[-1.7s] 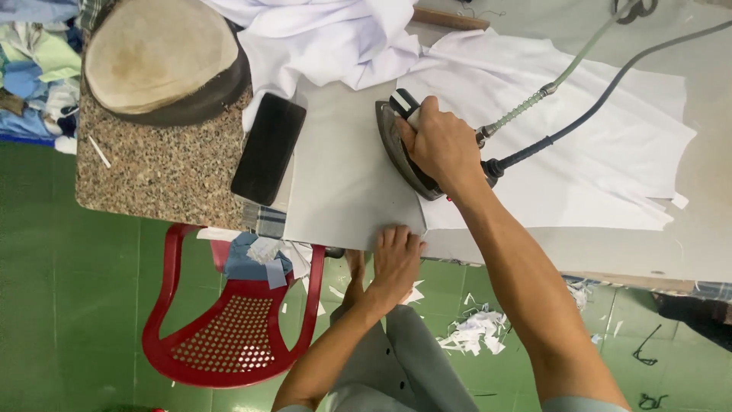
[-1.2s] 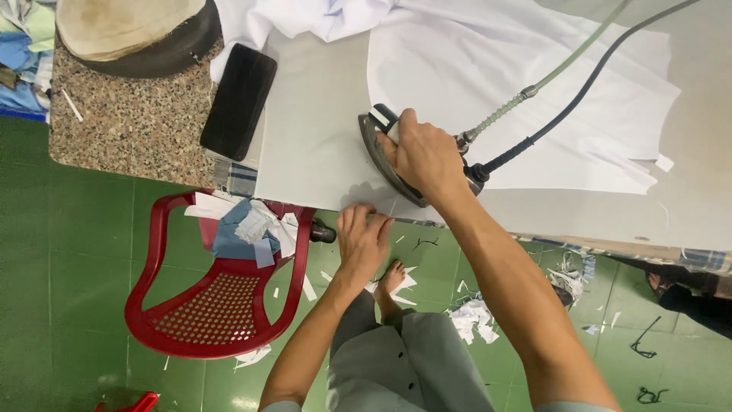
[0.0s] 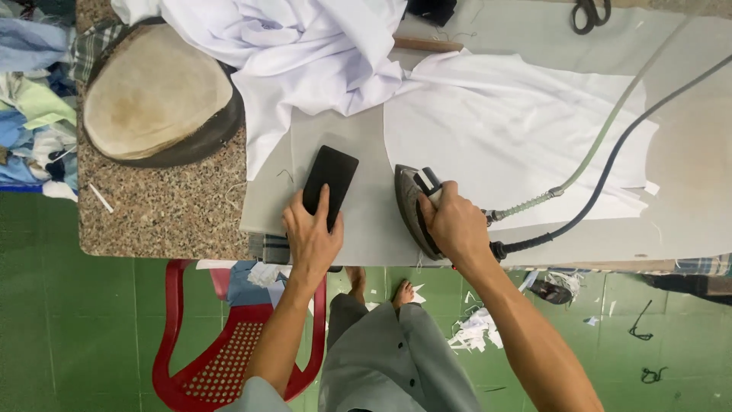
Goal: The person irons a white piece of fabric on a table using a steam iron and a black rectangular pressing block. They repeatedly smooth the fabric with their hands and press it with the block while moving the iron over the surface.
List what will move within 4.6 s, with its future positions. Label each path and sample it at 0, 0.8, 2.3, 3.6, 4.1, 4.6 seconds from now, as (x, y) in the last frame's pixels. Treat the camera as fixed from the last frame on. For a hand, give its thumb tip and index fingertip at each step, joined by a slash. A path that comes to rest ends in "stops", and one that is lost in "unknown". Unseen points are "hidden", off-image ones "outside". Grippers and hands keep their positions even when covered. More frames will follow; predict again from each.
steam iron: (437, 217) (408, 142) (586, 232) (432, 153) (449, 177) (568, 223)
black rectangular pressing block: (327, 189) (326, 181) (461, 233) (305, 201) (305, 201) (311, 197)
left hand: (336, 212)/(326, 186) (336, 194)/(318, 167) (473, 252)/(494, 228) (370, 212)/(346, 198) (406, 278)/(392, 254) (333, 210)/(318, 197)
right hand: (418, 201)/(443, 200) (389, 111)/(416, 113) (577, 249)/(583, 226) (404, 128)/(434, 124) (420, 157)/(450, 148) (559, 207)/(577, 201)

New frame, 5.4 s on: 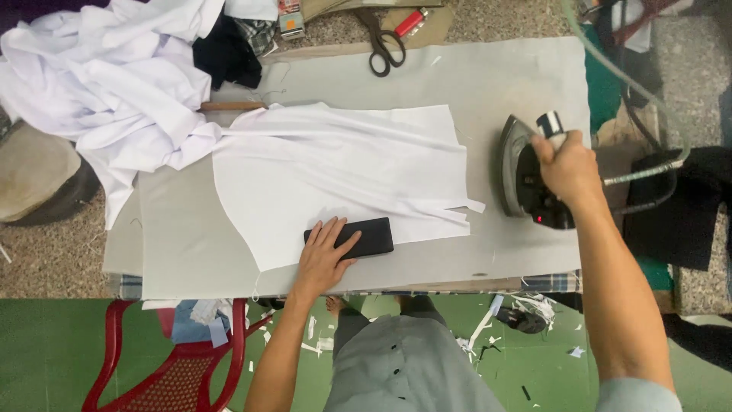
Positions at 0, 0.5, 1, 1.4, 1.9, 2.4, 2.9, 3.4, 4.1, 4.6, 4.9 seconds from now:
steam iron: (538, 172) (530, 149) stops
black rectangular pressing block: (350, 239) (217, 243) (140, 230) (133, 229) stops
white fabric sleeve piece: (341, 177) (341, 177) (341, 177) (341, 177) (333, 171) (340, 172) (332, 211) (337, 209) (341, 193) stops
left hand: (355, 257)/(360, 232) (213, 264)/(218, 236) (162, 245)/(152, 231) (272, 282)/(264, 261) (254, 248)/(255, 236) (271, 262)/(269, 249) (236, 320)/(235, 319) (219, 191)/(216, 188) (254, 243)/(233, 221) (246, 246)/(231, 224) (246, 250)/(233, 231)
right hand: (539, 137)/(563, 150) (533, 186)/(551, 147) (424, 252)/(418, 242) (434, 233)/(432, 229) (448, 209)/(438, 204) (459, 212)/(450, 203) (453, 280)/(441, 268) (457, 201)/(452, 180) (479, 236)/(490, 222) (506, 203)/(500, 202) (447, 232)/(445, 229)

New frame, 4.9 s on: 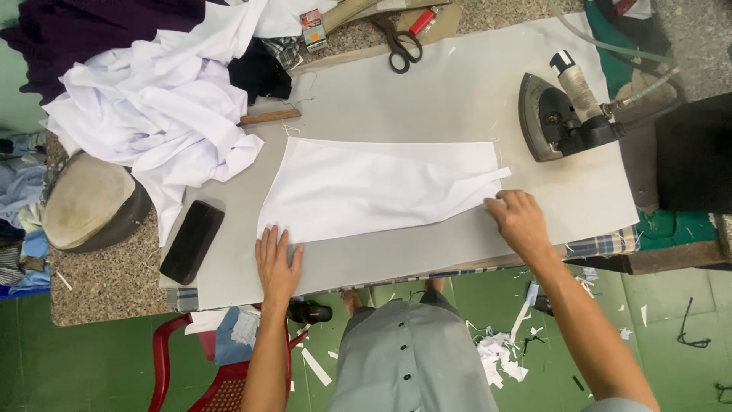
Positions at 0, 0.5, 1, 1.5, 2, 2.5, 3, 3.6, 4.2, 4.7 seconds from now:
white fabric sleeve piece: (377, 185) (380, 182) (373, 137) (375, 203) stops
left hand: (300, 247)/(286, 231) (279, 232)/(285, 226) (181, 192)/(188, 190) (251, 269)/(259, 259) (316, 225)/(300, 205) (316, 229)/(299, 207) (317, 226)/(294, 208) (312, 227)/(290, 207) (346, 193)/(335, 169) (256, 149)/(247, 129)
right hand: (492, 206)/(489, 203) (514, 182)/(521, 185) (526, 136)/(524, 144) (504, 229)/(493, 221) (463, 190)/(475, 168) (444, 231)/(448, 203) (470, 194)/(473, 171) (497, 196)/(501, 191) (437, 178)/(442, 163) (434, 192)/(443, 173)

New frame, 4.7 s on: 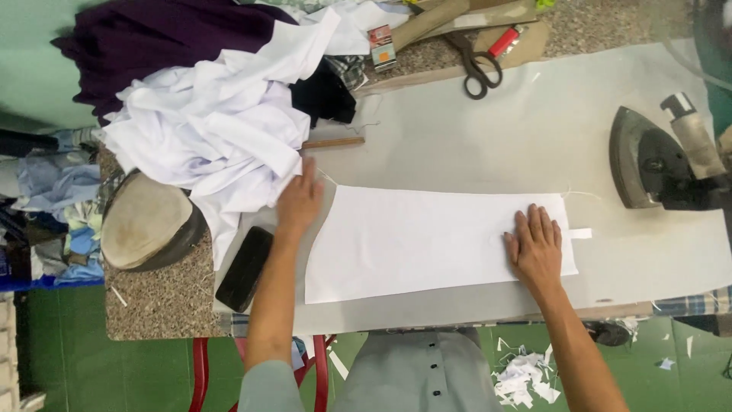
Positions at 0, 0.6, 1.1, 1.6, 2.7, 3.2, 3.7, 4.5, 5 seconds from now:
left hand: (320, 179)/(311, 155) (365, 274)/(349, 275) (399, 246)/(376, 226) (402, 255)/(384, 238) (413, 238)/(391, 216) (378, 258)/(367, 234) (386, 237)/(367, 213) (433, 238)/(419, 222) (428, 251)/(409, 229)
right hand: (508, 234)/(519, 213) (500, 238)/(507, 213) (485, 229)/(493, 204) (510, 245)/(515, 230) (588, 221)/(630, 223) (489, 236)/(494, 213) (492, 234)/(497, 212) (535, 217)/(555, 205) (494, 238)/(498, 216)

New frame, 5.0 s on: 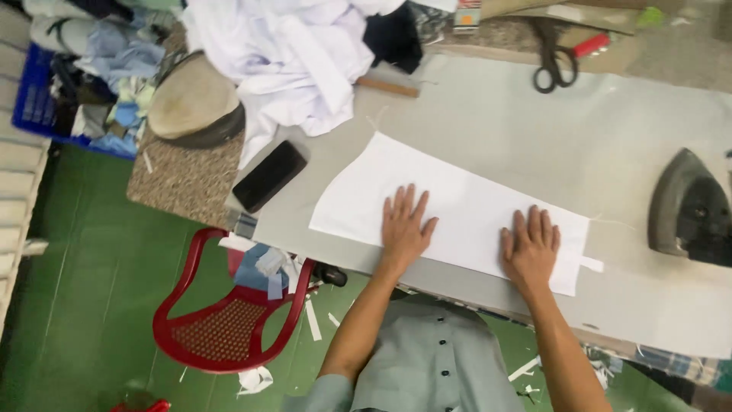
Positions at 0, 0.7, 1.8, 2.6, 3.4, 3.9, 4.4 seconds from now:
steam iron: (693, 212) (693, 212) (693, 212) (661, 195) (405, 227) stops
black rectangular pressing block: (270, 176) (270, 176) (393, 198) (585, 236) (585, 236) (585, 236) (589, 227)
left hand: (438, 218)/(428, 192) (427, 203)/(417, 175) (400, 217)/(386, 189) (475, 238)/(459, 211) (313, 210)/(291, 193) (384, 285)/(382, 279) (619, 251)/(610, 247)
right hand: (504, 231)/(517, 212) (462, 222)/(471, 202) (715, 245)/outside (655, 200)/(663, 157) (367, 242)/(379, 219) (357, 242)/(366, 223) (367, 243)/(372, 222)

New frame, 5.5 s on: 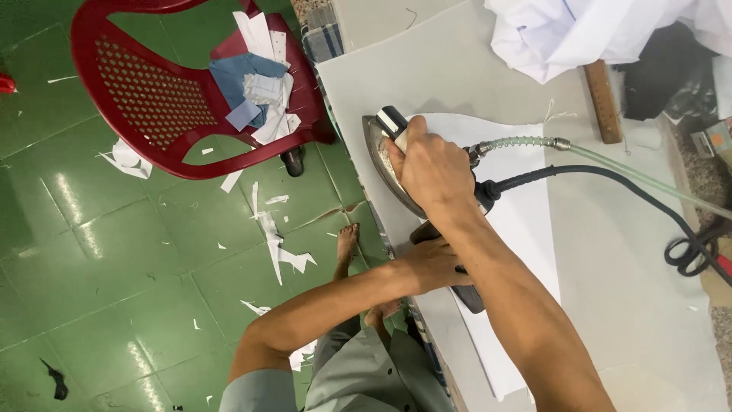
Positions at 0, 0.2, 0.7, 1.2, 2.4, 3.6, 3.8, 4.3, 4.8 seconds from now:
steam iron: (417, 169) (417, 167) (409, 154) (395, 125) (400, 69) (475, 295) (489, 324) (500, 350) (510, 381)
black rectangular pressing block: (453, 268) (452, 265) (452, 257) (449, 246) (424, 199) (399, 182) hidden hidden hidden
left hand: (483, 289)/(480, 255) (439, 290)/(477, 273) (441, 277)/(480, 267) (434, 260)/(479, 259) (447, 220)/(460, 195) outside/(541, 388) outside/(540, 388) outside/(544, 396) outside/(526, 404)
right hand: (388, 143)/(417, 141) (386, 141)/(415, 139) (379, 127)/(408, 125) (361, 96)/(395, 92) (362, 50)/(394, 38) (452, 277)/(473, 273) (468, 307)/(487, 305) (478, 337)/(499, 336) (490, 366)/(508, 364)

